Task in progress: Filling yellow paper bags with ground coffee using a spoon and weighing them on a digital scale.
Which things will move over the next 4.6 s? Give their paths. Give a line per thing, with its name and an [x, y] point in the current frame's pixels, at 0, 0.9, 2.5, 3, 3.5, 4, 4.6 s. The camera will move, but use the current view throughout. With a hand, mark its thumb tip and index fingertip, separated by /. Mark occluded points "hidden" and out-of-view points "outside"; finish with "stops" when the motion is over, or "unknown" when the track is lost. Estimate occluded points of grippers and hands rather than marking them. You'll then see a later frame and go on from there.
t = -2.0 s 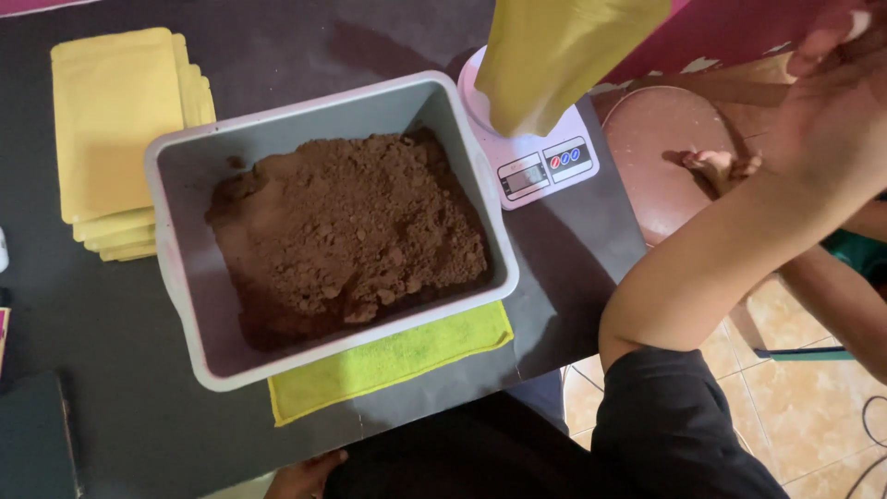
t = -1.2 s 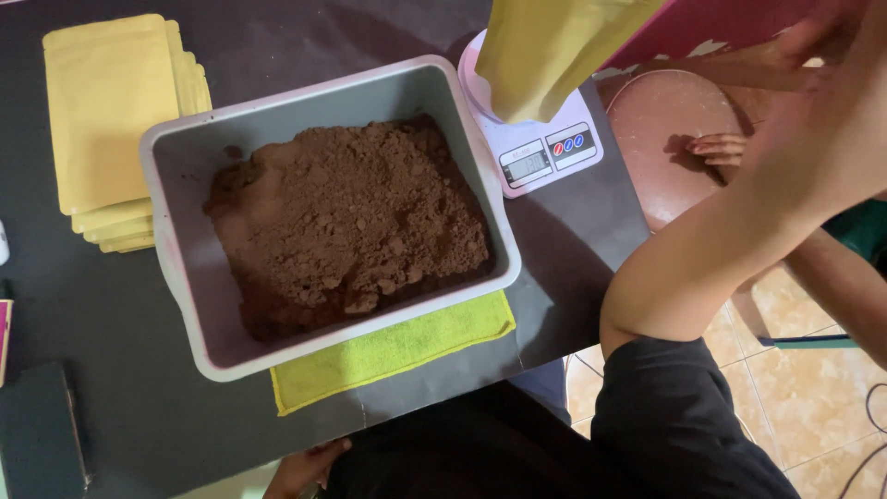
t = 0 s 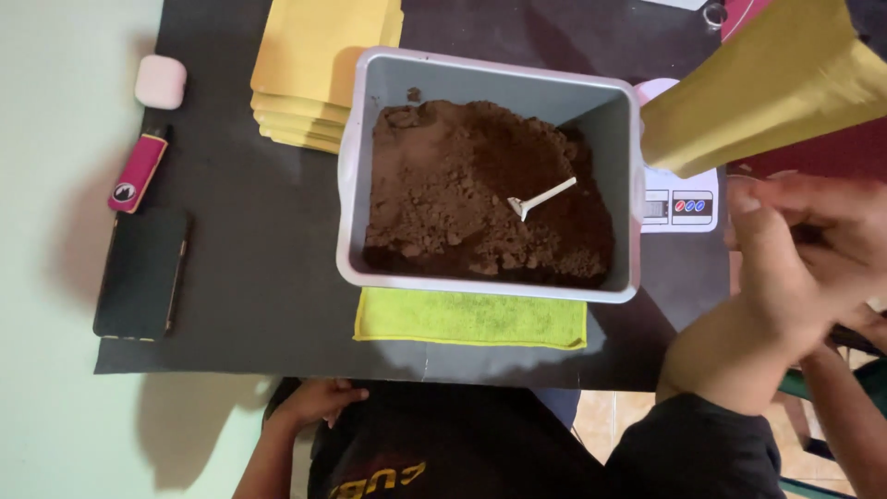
yellow paper bag: [762, 90] [762, 90] [640, 438] [536, 465] [541, 459] [542, 432] [537, 435]
left hand: [367, 393]/[337, 414] [366, 393]/[339, 410] outside/[477, 444] [545, 461]/[545, 446] [545, 439]/[541, 415] [541, 410]/[546, 384] [514, 430]/[520, 414]
right hand: [741, 185]/[771, 191] [809, 157]/[735, 224] [752, 392]/[779, 380] [548, 397]/[587, 389] [553, 391]/[603, 381] [572, 371]/[621, 359] [584, 360]/[650, 345]

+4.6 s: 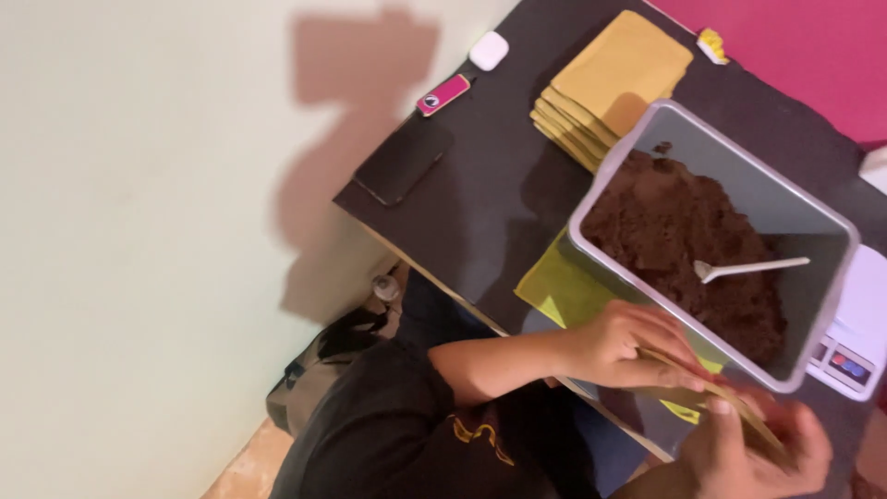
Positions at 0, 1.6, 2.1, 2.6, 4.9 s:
yellow paper bag: [718, 399] outside outside outside hidden
left hand: [691, 389]/[705, 378] outside outside [609, 81]/[566, 101] [649, 41]/[628, 18]

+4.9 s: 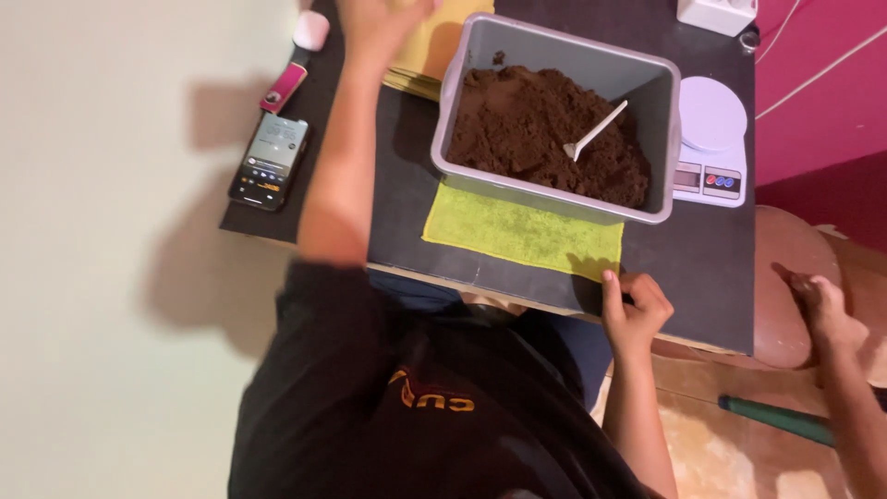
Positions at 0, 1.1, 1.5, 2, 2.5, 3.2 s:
yellow paper bag: [432, 30] [592, 314] [563, 347] [546, 308] [524, 293] [494, 201]
left hand: [430, 3]/outside [562, 342]/[587, 295] [589, 423]/[597, 302] [563, 316]/[582, 308] [570, 352]/[596, 322] [533, 242]/[553, 141]
right hand: [611, 271]/[615, 300] [662, 364]/[665, 350] [581, 375]/[581, 379] [597, 338]/[599, 346] [553, 353]/[572, 340] [569, 258]/[544, 252]

